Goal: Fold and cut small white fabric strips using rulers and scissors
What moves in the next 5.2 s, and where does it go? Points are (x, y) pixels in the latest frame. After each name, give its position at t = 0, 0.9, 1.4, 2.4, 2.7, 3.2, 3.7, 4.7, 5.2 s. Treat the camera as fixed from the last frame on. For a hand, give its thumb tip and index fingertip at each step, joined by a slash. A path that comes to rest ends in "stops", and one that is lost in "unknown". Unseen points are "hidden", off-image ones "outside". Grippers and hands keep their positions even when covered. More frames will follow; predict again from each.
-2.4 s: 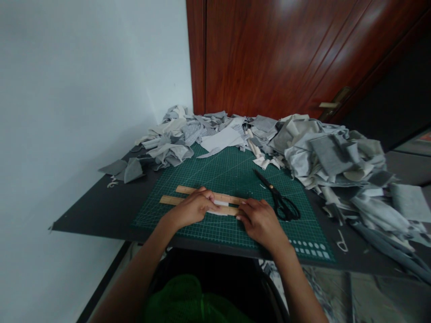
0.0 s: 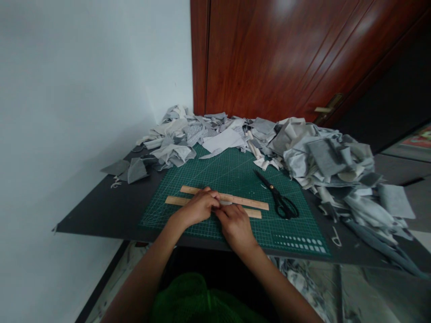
pink triangular tailor's chalk: hidden hidden hidden hidden hidden (229, 212) (219, 216) stops
left hand: (211, 206)/(216, 215) (211, 206)/(216, 215) (210, 206)/(225, 210) (210, 207)/(216, 215) (210, 207)/(216, 215) (209, 206)/(221, 214) (211, 206)/(220, 216) (215, 204)/(220, 210) (199, 199)/(207, 195)
right hand: (219, 215)/(213, 212) (222, 216)/(219, 216) (241, 218)/(236, 222) (227, 215)/(220, 215) (230, 214)/(221, 215) (233, 214)/(228, 213) (231, 214)/(222, 210) stops

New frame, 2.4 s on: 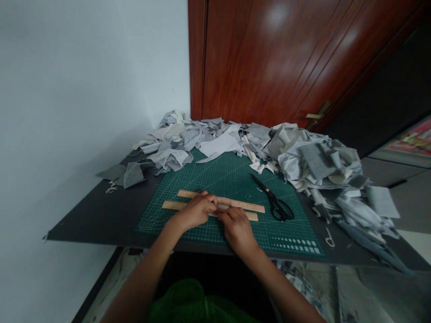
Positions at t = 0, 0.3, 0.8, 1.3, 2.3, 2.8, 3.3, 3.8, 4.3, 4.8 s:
pink triangular tailor's chalk: hidden hidden (227, 216) (217, 220) (217, 220) (217, 220) (216, 220) (216, 222) (213, 226) (210, 222)
left hand: (207, 211)/(213, 219) (208, 211)/(213, 219) (207, 210)/(218, 218) (208, 210)/(218, 220) (212, 208)/(218, 214) (197, 203)/(204, 199) (220, 230)/(223, 224) (219, 227)/(223, 223) (220, 230)/(219, 229) (211, 223)/(213, 226)

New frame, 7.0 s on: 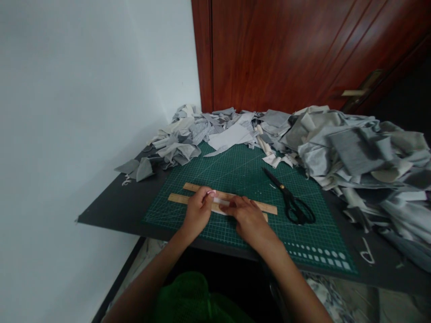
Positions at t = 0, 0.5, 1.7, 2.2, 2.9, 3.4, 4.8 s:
pink triangular tailor's chalk: (212, 193) (225, 203) (225, 202) (226, 203) (226, 203) (226, 203) (227, 208)
left hand: (212, 191)/(214, 195) (222, 204)/(225, 206) (221, 204)/(231, 199) (222, 204)/(231, 199) (224, 204)/(232, 204) (224, 204)/(231, 202) (226, 210)/(229, 188)
right hand: (241, 217)/(220, 207) (242, 219)/(221, 211) (232, 214)/(218, 207) (230, 212)/(220, 204) (231, 213)/(220, 206) (230, 218)/(218, 206) (228, 212)/(225, 212)

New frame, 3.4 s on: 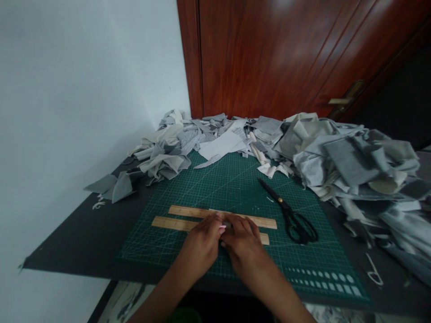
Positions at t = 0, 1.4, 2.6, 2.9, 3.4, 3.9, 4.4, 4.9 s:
pink triangular tailor's chalk: (222, 227) (224, 235) (256, 206) (266, 204) stops
left hand: (221, 229)/(228, 226) (222, 236)/(226, 209) (238, 253)/(236, 227) (236, 248)/(233, 223) (233, 244)/(231, 224) stops
right hand: (228, 243)/(213, 230) (225, 240)/(222, 241) (254, 205)/(252, 207) (267, 205)/(264, 206) (271, 207)/(266, 207) (269, 207)/(267, 208) stops

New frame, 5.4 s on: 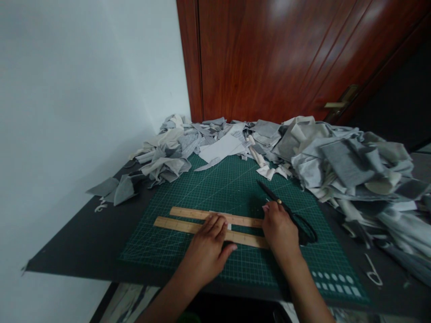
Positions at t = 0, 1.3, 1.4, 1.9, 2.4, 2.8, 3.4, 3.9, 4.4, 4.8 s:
pink triangular tailor's chalk: (265, 207) (272, 202) (270, 204) (268, 205) (289, 198) (273, 202) (237, 231) (191, 267) (211, 211) (211, 210)
right hand: (267, 209)/(266, 211) (272, 201)/(270, 204) (269, 203)/(267, 206) (269, 205)/(266, 208) (286, 197)/(284, 196) (272, 200)/(272, 201) unknown

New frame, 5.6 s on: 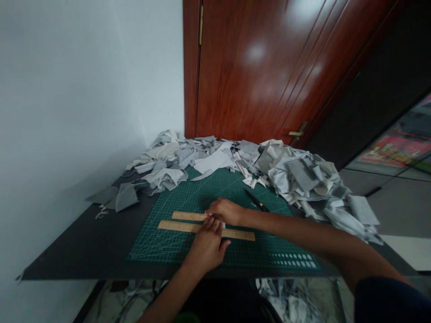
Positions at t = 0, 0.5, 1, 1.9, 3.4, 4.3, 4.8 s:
wooden ruler: (215, 219) (215, 219) (215, 219) (221, 205) stops
wooden ruler: (207, 231) (207, 231) (207, 231) (209, 233) (218, 227) stops
small white fabric piece: (220, 225) (220, 225) (220, 225) (217, 224) (206, 221) (227, 247) (224, 251)
pink triangular tailor's chalk: (207, 214) (219, 214) (232, 211) (235, 203) stops
left hand: (227, 240)/(226, 224) (227, 241)/(226, 224) (226, 240)/(225, 224) (220, 230)/(219, 232) (204, 218)/(196, 203) (227, 244)/(232, 251) (221, 250)/(224, 240)
right hand: (212, 215)/(209, 219) (220, 217)/(220, 222) (236, 212)/(230, 216) (234, 216)/(231, 207) (249, 231)/(242, 226) (275, 225)/(276, 220) (278, 229)/(276, 219)

